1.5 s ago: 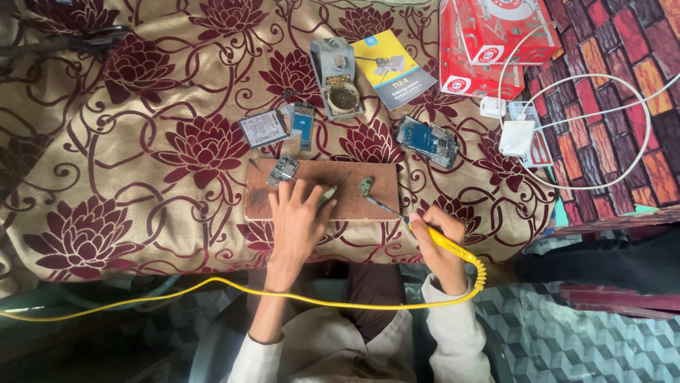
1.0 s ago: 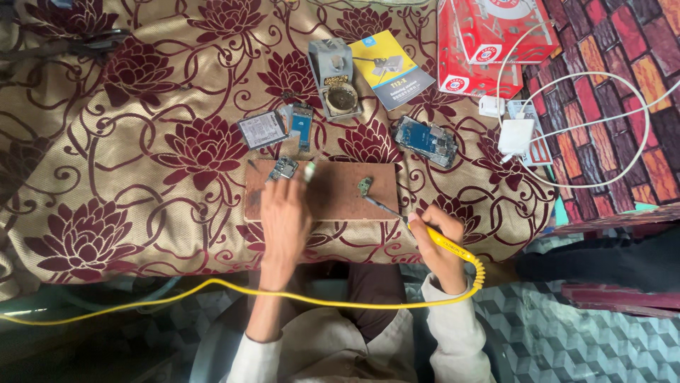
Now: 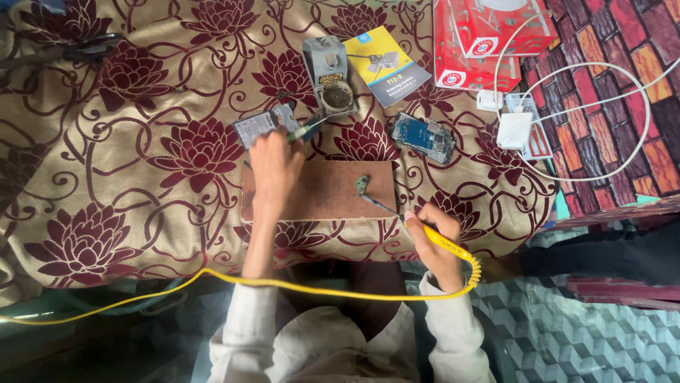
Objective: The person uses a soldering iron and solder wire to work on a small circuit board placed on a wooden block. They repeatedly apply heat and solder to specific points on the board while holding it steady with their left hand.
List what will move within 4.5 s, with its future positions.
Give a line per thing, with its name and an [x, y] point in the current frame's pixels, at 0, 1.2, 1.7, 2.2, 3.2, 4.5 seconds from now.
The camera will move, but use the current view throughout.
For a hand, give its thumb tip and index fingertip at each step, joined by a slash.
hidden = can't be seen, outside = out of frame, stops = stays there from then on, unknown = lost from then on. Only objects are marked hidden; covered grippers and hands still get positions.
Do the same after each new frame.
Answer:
yellow soldering iron: [427, 231] [425, 231] [427, 231] [430, 233] [425, 250] [429, 224]
green-handled pointed tool: [303, 131] [325, 210] [342, 189] [329, 200] [311, 208] [292, 212]
small green circuit piece: [362, 183] [362, 183] [362, 183] [355, 199] [358, 200] [376, 174]
left hand: [293, 141]/[287, 144] [321, 215]/[314, 211] [334, 196]/[337, 186] [317, 208]/[323, 195] [313, 215]/[298, 213] [294, 221]/[280, 217]
right hand: [408, 215]/[424, 231] [406, 216]/[421, 232] [406, 217]/[423, 232] [411, 217]/[426, 233] [407, 232]/[421, 249] [416, 205]/[422, 220]

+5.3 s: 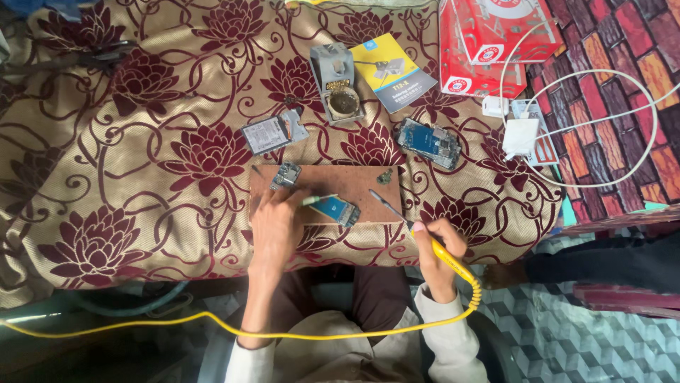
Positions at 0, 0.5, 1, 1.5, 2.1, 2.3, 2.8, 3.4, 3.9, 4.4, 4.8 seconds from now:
yellow soldering iron: [433, 244] [429, 242] [426, 243] [417, 249] [426, 243] [428, 242] [430, 242] [426, 240] [419, 225] [427, 238] [421, 237]
green-handled pointed tool: [311, 200] [312, 192] [313, 195] [306, 217] [318, 202] [324, 195] [336, 184] [325, 175] [334, 191] [321, 194] [312, 208]
blue L-shaped circuit board: [334, 209] [335, 208] [334, 207] [333, 207] [332, 205] [338, 205] [340, 200] [343, 189] [347, 183] stops
left hand: [290, 214]/[307, 191] [319, 206]/[307, 187] [309, 202]/[304, 188] [304, 224]/[298, 218] [316, 208]/[318, 188] [326, 202]/[327, 184] [330, 189]/[342, 169] [328, 180]/[323, 172] [340, 198]/[337, 196] [320, 202]/[316, 187] [310, 211]/[309, 203]
right hand: [418, 225]/[425, 237] [413, 234]/[417, 234] [409, 235]/[414, 238] [396, 237]/[407, 249] [408, 231]/[417, 241] [410, 230]/[421, 243] [412, 229]/[423, 243] [408, 227]/[418, 241] [401, 211]/[409, 224] [408, 225]/[421, 239] [401, 223]/[413, 238]

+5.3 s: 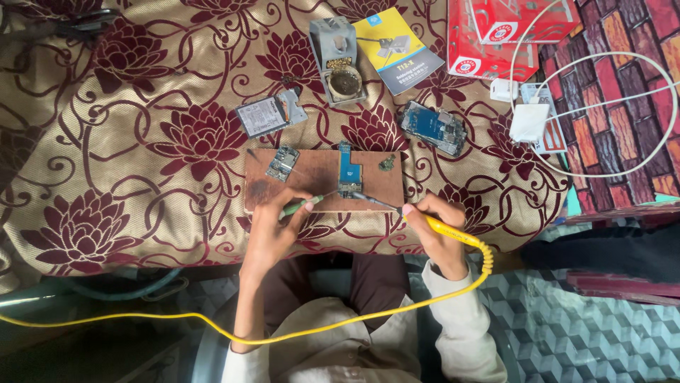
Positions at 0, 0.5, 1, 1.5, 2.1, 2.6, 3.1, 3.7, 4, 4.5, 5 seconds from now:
yellow soldering iron: [427, 220] [423, 215] [423, 211] [424, 208] [436, 181] [387, 92] [394, 86] [442, 169] [440, 223] [425, 243] [423, 245]
right hand: [407, 207]/[420, 221] [401, 203]/[417, 218] [402, 201]/[421, 215] [402, 198]/[422, 212] [420, 164]/[424, 182] [371, 76]/[381, 91] [377, 70]/[387, 86] [426, 152]/[434, 170] [423, 216]/[416, 208] [409, 229]/[404, 221] [408, 232]/[403, 224]

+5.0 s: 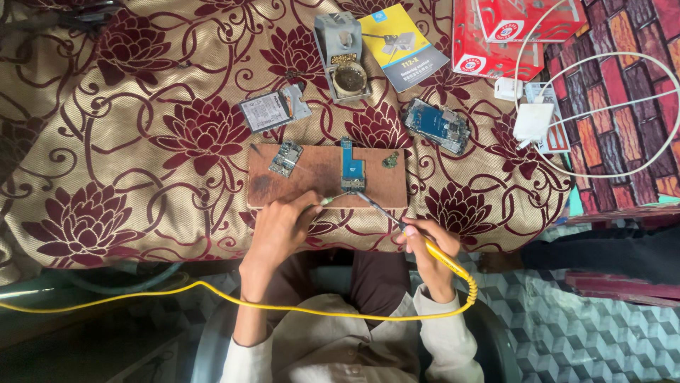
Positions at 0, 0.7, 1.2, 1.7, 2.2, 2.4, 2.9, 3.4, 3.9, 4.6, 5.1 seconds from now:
yellow soldering iron: [425, 242] [422, 242] [423, 242] [430, 230] [430, 210] [429, 211] [430, 210] [433, 200] [436, 196] stops
left hand: [320, 208]/[319, 202] [318, 210]/[321, 201] [318, 211]/[320, 201] [320, 210]/[321, 201] [320, 210]/[320, 201] [320, 209]/[320, 201] [318, 210]/[321, 200] [318, 210]/[322, 201] [319, 210]/[322, 200] [306, 208]/[308, 201] [312, 221]/[311, 216]
right hand: [410, 229]/[405, 220] [408, 229]/[404, 221] [408, 229]/[403, 222] [412, 221]/[406, 214] [410, 205]/[405, 201] [412, 208]/[406, 202] [412, 207]/[406, 202] [417, 198]/[409, 197] [418, 191]/[422, 198] [415, 190]/[427, 200] [415, 190]/[428, 201]

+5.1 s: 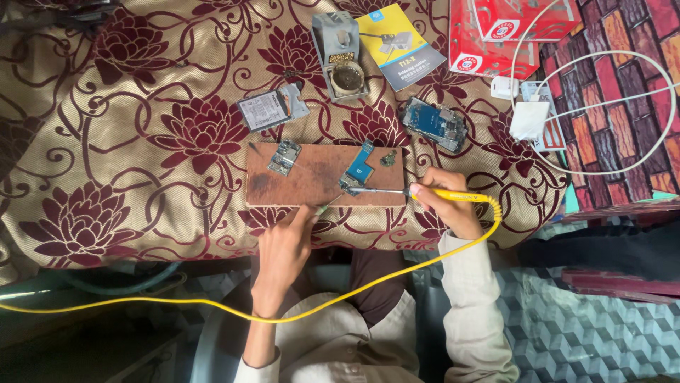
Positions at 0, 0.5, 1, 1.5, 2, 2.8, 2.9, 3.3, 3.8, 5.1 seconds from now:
yellow soldering iron: [433, 194] [433, 194] [433, 194] [434, 196] [434, 196] [428, 189] [428, 188] [429, 188] [434, 184] [426, 154]
green-handled pointed tool: [321, 211] [320, 213] [322, 213] [326, 215] [327, 215] [326, 209] [326, 209] [325, 209] [324, 193] [329, 193]
left hand: [312, 219]/[311, 215] [312, 222]/[310, 217] [315, 222]/[309, 220] [320, 226]/[314, 227] [320, 225]/[319, 219] [314, 223]/[319, 211] [312, 224]/[320, 211] [313, 223]/[315, 217] [316, 202]/[315, 198] [321, 202]/[322, 197]
right hand: [413, 189]/[427, 200] [413, 189]/[427, 200] [414, 190]/[429, 201] [417, 190]/[429, 202] [417, 189]/[429, 203] [409, 188]/[424, 196] [408, 186]/[425, 194] [409, 185]/[425, 193] [416, 179]/[426, 188] [404, 159]/[420, 163]

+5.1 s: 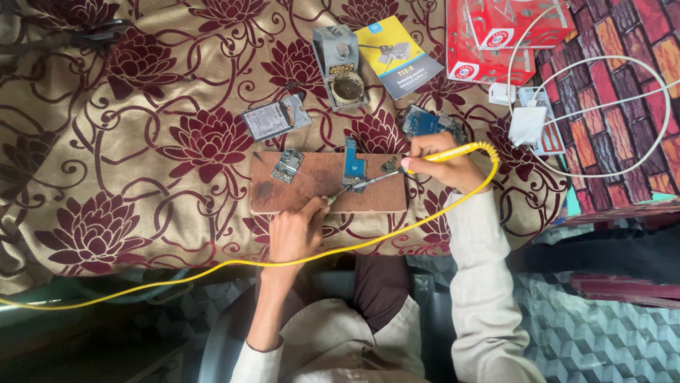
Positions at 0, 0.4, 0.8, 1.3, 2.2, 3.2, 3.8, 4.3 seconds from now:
yellow soldering iron: [426, 161] [425, 160] [427, 161] [427, 163] [428, 165] [429, 169] [429, 171] [423, 209]
right hand: [404, 165]/[420, 169] [403, 163]/[419, 169] [405, 164]/[422, 170] [405, 166]/[423, 171] [408, 167]/[423, 175] [410, 170]/[425, 178] [409, 173]/[426, 179] [400, 201]/[413, 211]

